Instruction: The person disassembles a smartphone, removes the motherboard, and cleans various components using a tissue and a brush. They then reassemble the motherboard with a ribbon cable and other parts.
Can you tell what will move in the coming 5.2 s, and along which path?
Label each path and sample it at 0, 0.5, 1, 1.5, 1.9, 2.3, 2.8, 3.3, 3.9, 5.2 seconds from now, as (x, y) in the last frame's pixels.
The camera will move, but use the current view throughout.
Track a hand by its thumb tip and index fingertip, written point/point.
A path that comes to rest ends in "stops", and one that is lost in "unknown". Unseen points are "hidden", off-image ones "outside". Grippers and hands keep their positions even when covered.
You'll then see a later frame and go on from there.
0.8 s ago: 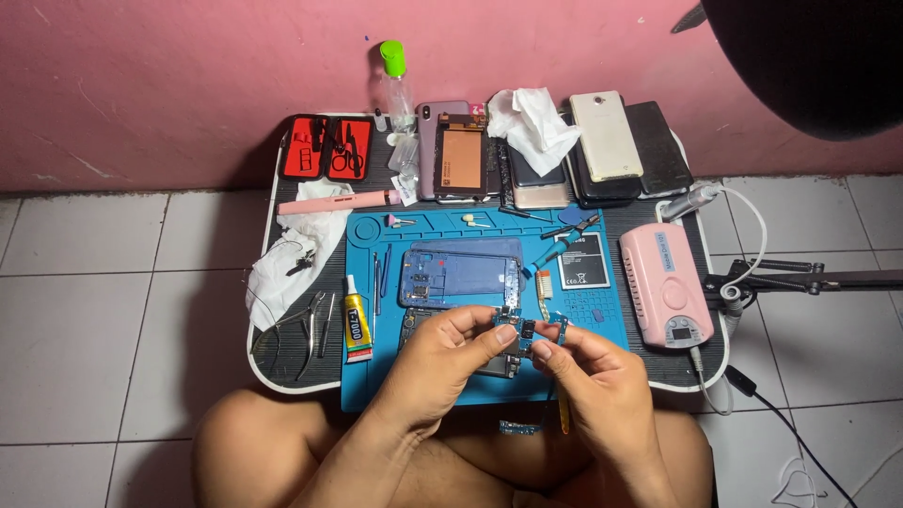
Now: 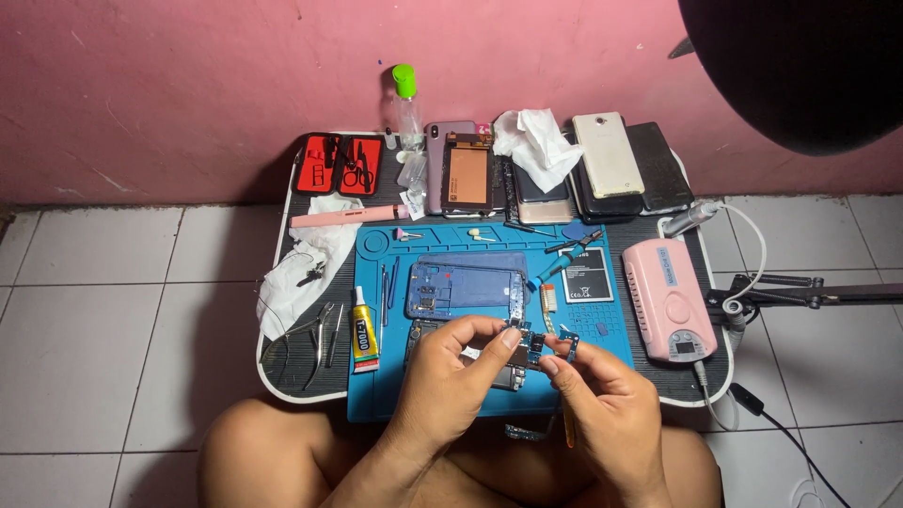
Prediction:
blue smartphone motherboard: (536, 346) (544, 325) (521, 350) (533, 361) (534, 373) (536, 378) (534, 372) (529, 375) (532, 371) (522, 355)
left hand: (514, 332)/(515, 335) (500, 367)/(506, 310) (502, 359)/(506, 320) (519, 372)/(523, 324) (500, 347)/(514, 335) (505, 351)/(517, 346) (501, 356)/(512, 351) (499, 351)/(505, 344) (513, 376)/(517, 389) (497, 356)/(509, 381)
right hand: (550, 362)/(550, 343) (546, 348)/(567, 347) (565, 347)/(586, 324) (548, 348)/(557, 361) (553, 357)/(551, 355) (557, 352)/(551, 356) (558, 350)/(552, 352) (551, 352)/(552, 365) (558, 350)/(550, 357) (555, 365)/(540, 377)

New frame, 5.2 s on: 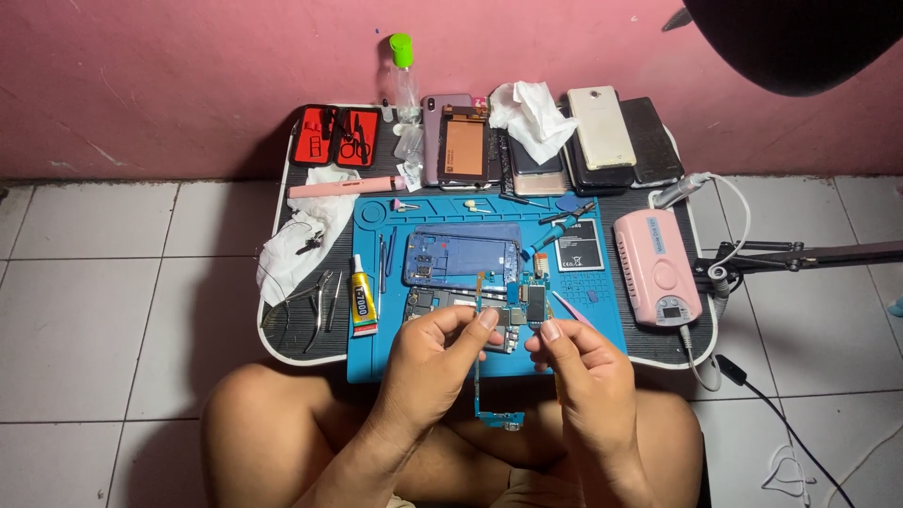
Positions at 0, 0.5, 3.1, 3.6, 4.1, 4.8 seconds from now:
blue smartphone motherboard: (516, 315) (518, 314) (419, 247) (433, 256) (441, 253) (482, 242)
left hand: (492, 313)/(503, 338) (494, 315)/(502, 338) (333, 262)/(450, 230) (374, 257)/(466, 246) (403, 257)/(471, 238) (445, 243)/(516, 233)

